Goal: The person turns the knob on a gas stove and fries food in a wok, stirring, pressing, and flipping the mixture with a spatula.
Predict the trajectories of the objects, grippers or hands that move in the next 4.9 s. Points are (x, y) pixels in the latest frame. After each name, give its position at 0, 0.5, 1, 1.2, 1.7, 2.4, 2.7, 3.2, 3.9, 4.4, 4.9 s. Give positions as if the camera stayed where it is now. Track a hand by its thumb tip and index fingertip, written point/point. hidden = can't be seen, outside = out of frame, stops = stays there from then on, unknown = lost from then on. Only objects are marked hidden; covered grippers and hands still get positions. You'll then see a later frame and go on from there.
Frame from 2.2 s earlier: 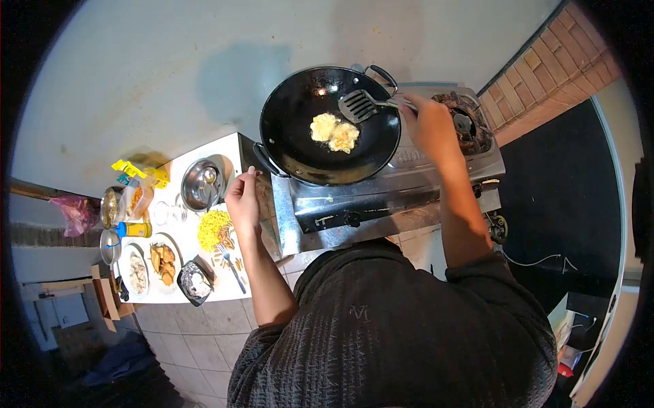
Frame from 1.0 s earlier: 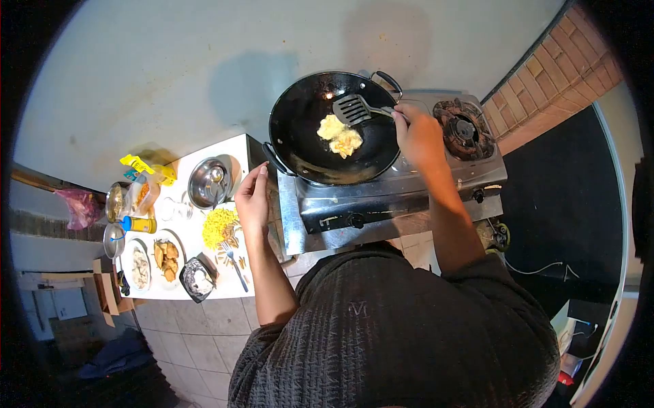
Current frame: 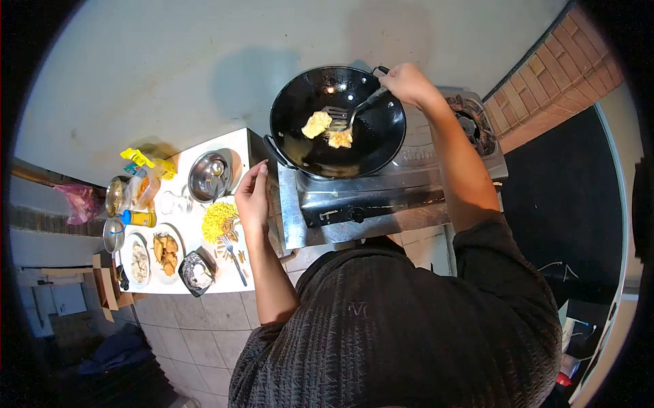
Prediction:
slotted metal spatula: (355, 111) (345, 100) (366, 99) (353, 105) (351, 114) (377, 110) (373, 114) (368, 122) (363, 133) (369, 124) (375, 129)
pale yellow fritter: (317, 124) (327, 130) (327, 126) (321, 130) (319, 137) (331, 127) stops
golden browned fritter: (340, 138) (340, 138) (340, 138) (340, 138) (340, 138) (346, 122) (343, 106) (333, 105) (343, 121) (349, 117) (351, 115)
left hand: (264, 168)/(266, 164) (258, 168)/(260, 164) (250, 167)/(256, 169) (252, 167)/(258, 168) (253, 164)/(260, 165) (258, 162)/(264, 164) (261, 159)/(266, 161) stops
right hand: (377, 80)/(388, 86) (360, 77)/(367, 81) (377, 79)/(384, 81) (370, 83)/(378, 86) (381, 88)/(386, 91) (388, 90)/(395, 93) (384, 108)/(392, 112) (385, 121)/(393, 128) (394, 123)/(397, 129) (402, 118)/(405, 124) (398, 124)/(402, 130)

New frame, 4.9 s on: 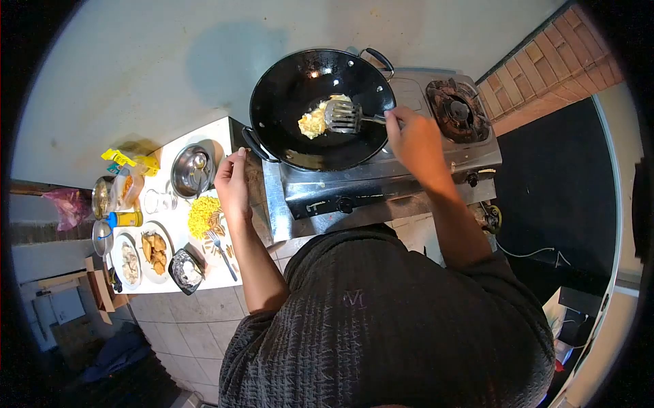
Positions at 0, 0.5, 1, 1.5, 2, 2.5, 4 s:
slotted metal spatula: (363, 118) (359, 97) (347, 101) (376, 87) (368, 99) (363, 89) (357, 85)
right hand: (389, 113)/(393, 118) (387, 109)/(389, 107) (380, 121)/(383, 113) (405, 109)/(407, 101) (391, 108)/(393, 100) (407, 111)/(403, 110) (385, 110)/(388, 100)

